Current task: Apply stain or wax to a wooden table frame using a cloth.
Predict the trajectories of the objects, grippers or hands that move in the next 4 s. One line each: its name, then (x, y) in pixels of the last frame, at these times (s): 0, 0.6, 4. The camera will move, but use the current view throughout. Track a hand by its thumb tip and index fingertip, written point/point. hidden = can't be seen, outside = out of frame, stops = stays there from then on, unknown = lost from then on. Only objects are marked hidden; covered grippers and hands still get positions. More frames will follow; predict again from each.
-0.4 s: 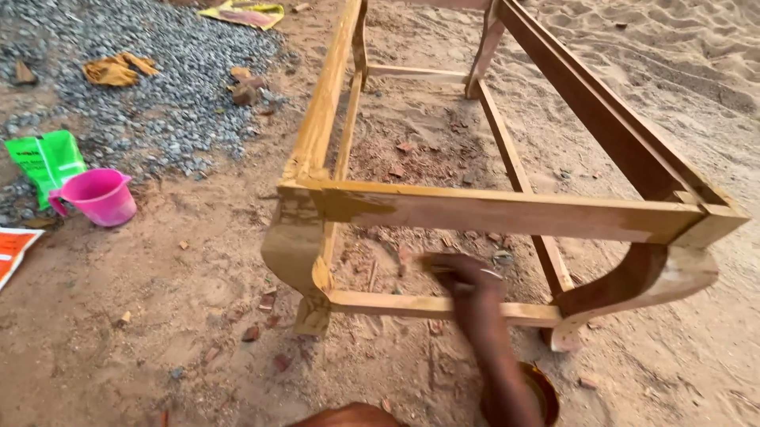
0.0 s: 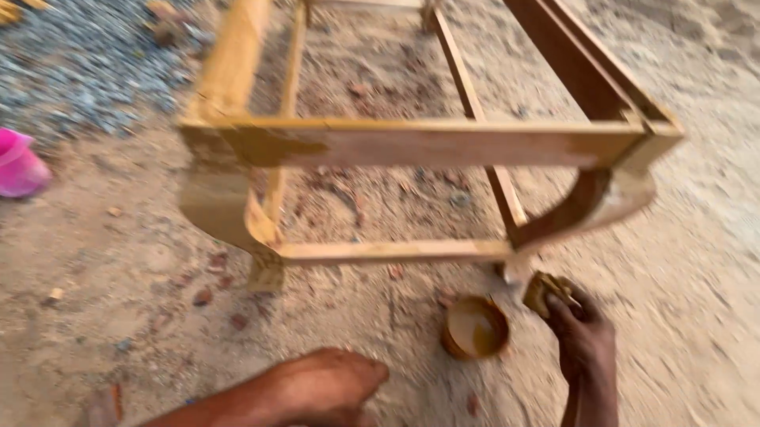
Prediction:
ochre-stained wad of cloth: (546, 293) (472, 325) (432, 154)
left hand: outside/(373, 389) outside/(388, 395) unknown
right hand: (554, 300)/(560, 286) (475, 328)/(476, 319) (426, 164)/(440, 157)

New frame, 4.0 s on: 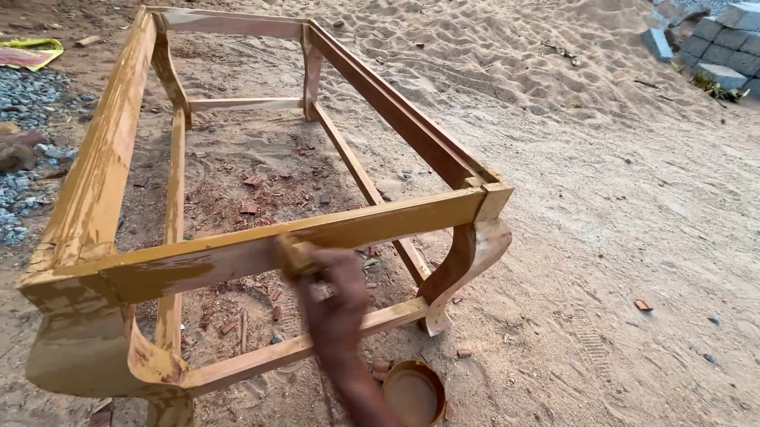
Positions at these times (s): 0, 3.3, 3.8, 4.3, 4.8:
ochre-stained wad of cloth: (294, 256) (319, 258) (121, 307) (506, 241) (400, 381)
right hand: (290, 267)/(303, 257) (314, 261)/(323, 265) (149, 319)/(146, 301) (513, 252)/(520, 245) (406, 384)/(404, 375)

